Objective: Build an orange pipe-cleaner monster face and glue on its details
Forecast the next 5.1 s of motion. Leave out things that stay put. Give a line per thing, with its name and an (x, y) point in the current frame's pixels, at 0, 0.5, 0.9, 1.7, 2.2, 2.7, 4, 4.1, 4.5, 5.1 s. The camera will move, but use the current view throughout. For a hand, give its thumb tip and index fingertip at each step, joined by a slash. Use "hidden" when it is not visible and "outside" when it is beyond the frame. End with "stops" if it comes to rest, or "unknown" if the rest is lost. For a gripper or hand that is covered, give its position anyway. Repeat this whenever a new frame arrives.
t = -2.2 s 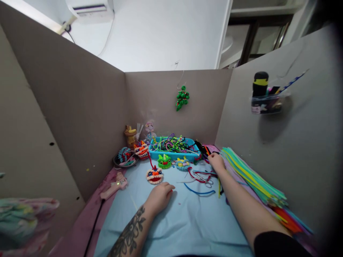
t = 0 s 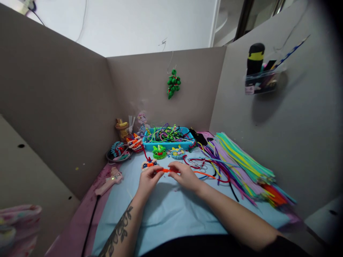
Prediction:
long orange pipe cleaner: (189, 171) (185, 175) (174, 183) (183, 176) (185, 174) (189, 172) (170, 166) (178, 168) (176, 175) (177, 172)
small coiled orange pipe-cleaner piece: (162, 171) (161, 168) (159, 167) (163, 170) (164, 171) (165, 171) (149, 167) (150, 167) (153, 168) (155, 171)
left hand: (163, 172)/(163, 169) (164, 173)/(162, 164) (163, 169)/(163, 168) (165, 173)/(165, 174) (166, 173)/(166, 176) (167, 174)/(166, 169) (151, 169)/(150, 165) (150, 168)/(150, 165) (155, 169)/(154, 166) (153, 167)/(154, 169)
right hand: (170, 174)/(168, 168) (171, 171)/(170, 171) (165, 184)/(163, 167) (169, 176)/(161, 169) (170, 175)/(164, 169) (172, 174)/(166, 170) (157, 168)/(156, 166) (160, 168)/(159, 170) (160, 171)/(159, 174) (164, 170)/(161, 170)

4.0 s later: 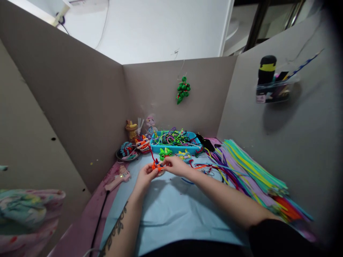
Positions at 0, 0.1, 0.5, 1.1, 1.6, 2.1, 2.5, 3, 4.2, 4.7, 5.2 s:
long orange pipe cleaner: (177, 168) (185, 171) (183, 177) (184, 175) (180, 176) (178, 175) (178, 175) (181, 172) (183, 172) (180, 158) (171, 152)
small coiled orange pipe-cleaner piece: (157, 167) (158, 167) (160, 168) (163, 172) (161, 177) (160, 178) (160, 179) (162, 168) (165, 174) (164, 171) (158, 172)
left hand: (159, 169)/(158, 166) (158, 168)/(158, 165) (162, 169)/(161, 166) (160, 168)/(162, 169) (162, 169)/(162, 173) (163, 168)/(163, 175) (163, 169)/(163, 175) (161, 168)/(161, 162) (165, 170)/(166, 169) (148, 163)/(147, 162) (143, 164)/(142, 162)
right hand: (164, 169)/(163, 167) (167, 169)/(166, 171) (167, 172)/(166, 175) (171, 171)/(168, 171) (169, 178)/(167, 178) (167, 178)/(166, 173) (167, 179)/(160, 171) (169, 172)/(166, 171) (169, 172)/(165, 171) (167, 167)/(166, 168) (160, 168)/(162, 169)

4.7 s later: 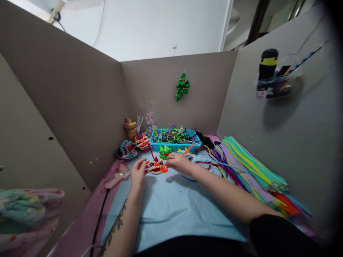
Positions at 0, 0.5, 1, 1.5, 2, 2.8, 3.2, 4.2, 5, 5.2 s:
long orange pipe cleaner: (180, 156) (170, 150) (167, 147) (171, 153) (192, 165) (195, 148) (193, 149) (199, 181) (193, 201) (194, 205)
small coiled orange pipe-cleaner piece: (163, 169) (158, 170) (158, 171) (156, 171) (173, 177) (175, 163) (172, 165) (172, 161) (176, 163) (180, 169)
left hand: (148, 161)/(147, 160) (143, 162)/(142, 161) (143, 162)/(142, 160) (146, 161)/(145, 159) (174, 173)/(174, 175) (179, 168)/(176, 162) (181, 169)/(179, 169) (173, 162)/(172, 164) (178, 169)/(176, 160) (181, 179)/(179, 161)
right hand: (166, 165)/(166, 166) (160, 166)/(161, 167) (160, 166)/(160, 165) (159, 166)/(159, 167) (176, 171)/(173, 172) (180, 163)/(180, 163) (180, 166)/(179, 166) (175, 171)/(173, 172) (182, 161)/(181, 162) (183, 164)/(186, 165)

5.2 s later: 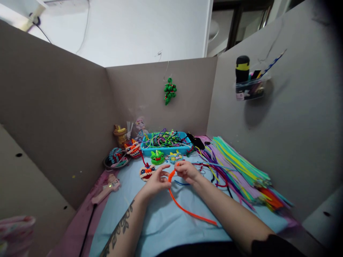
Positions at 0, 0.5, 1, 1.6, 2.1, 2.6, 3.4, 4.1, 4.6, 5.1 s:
long orange pipe cleaner: (186, 211) (167, 180) (165, 181) (165, 178) (181, 184) (185, 177) (183, 169) (181, 170) stops
small coiled orange pipe-cleaner piece: (171, 175) (161, 162) (162, 164) (161, 164) (160, 168) (158, 175) (164, 177) (163, 175) stops
left hand: (172, 185)/(170, 166) (164, 170)/(162, 165) (163, 168)/(161, 165) (160, 166)/(159, 161) (160, 168)/(160, 162) (160, 169)/(161, 171) (164, 173)/(165, 172) (167, 177)/(167, 175) (168, 178)/(168, 177) (167, 176)/(166, 174)
right hand: (174, 168)/(177, 169) (163, 176)/(165, 180) (164, 182)/(166, 188) (164, 179)/(163, 181) (164, 179)/(162, 180) (166, 180)/(164, 179) (169, 174)/(169, 176) (170, 174)/(168, 176) (170, 174)/(169, 174) (171, 171)/(169, 174)

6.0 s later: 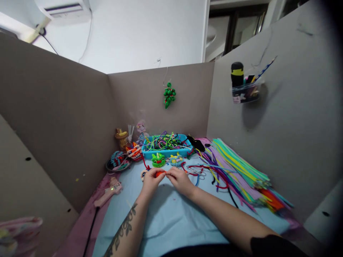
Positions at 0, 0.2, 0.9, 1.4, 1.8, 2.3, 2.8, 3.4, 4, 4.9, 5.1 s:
long orange pipe cleaner: (174, 173) (174, 174) (172, 175) (173, 174) (176, 168) (173, 159) (173, 156) (167, 158) (175, 157) (174, 162) (171, 158)
small coiled orange pipe-cleaner piece: (160, 173) (160, 174) (163, 178) (163, 175) (163, 174) (166, 179) (167, 182) (168, 181) (163, 172) (160, 171) (160, 171)
curved blue pipe cleaner: (197, 181) (197, 181) (197, 181) (197, 181) hidden hidden hidden hidden (188, 171) (187, 175) (186, 175)
left hand: (165, 173)/(165, 173) (165, 173)/(165, 173) (170, 180)/(168, 173) (168, 176)/(164, 169) (168, 175)/(164, 172) (168, 177)/(168, 174) (168, 177)/(168, 176) (169, 177)/(169, 174) (165, 172)/(163, 169) (161, 170)/(160, 166) (162, 171)/(161, 167)
right hand: (168, 175)/(164, 176) (168, 175)/(166, 177) (170, 174)/(169, 177) (171, 171)/(169, 173) (169, 172)/(168, 174) (170, 175)/(169, 177) (169, 179)/(170, 181) (169, 176)/(171, 177) (185, 164)/(184, 167) (200, 175)/(200, 174) (204, 172)/(202, 173)

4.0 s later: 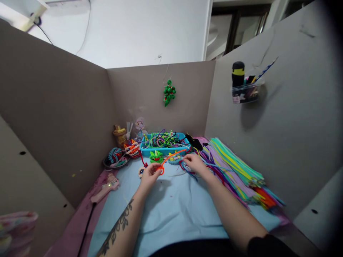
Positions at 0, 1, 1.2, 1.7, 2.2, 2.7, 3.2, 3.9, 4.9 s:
long orange pipe cleaner: (173, 155) (171, 160) (169, 156) (173, 163) (177, 168) (177, 173) (175, 175) (175, 173) (173, 179)
metal scissors: (192, 172) (190, 171) (193, 170) (206, 178) (175, 185) (175, 187) (175, 187) hidden (175, 188)
left hand: (162, 170)/(161, 166) (158, 168)/(158, 164) (160, 168)/(159, 165) (162, 169)/(160, 167) (161, 169)/(160, 166) (163, 171)/(162, 168) (163, 170)/(163, 168) (161, 171)/(163, 171) (164, 174)/(166, 175)
right hand: (182, 163)/(182, 165) (197, 173)/(197, 173) (201, 171)/(199, 171) (218, 184)/(216, 180) (181, 197)/(180, 197) stops

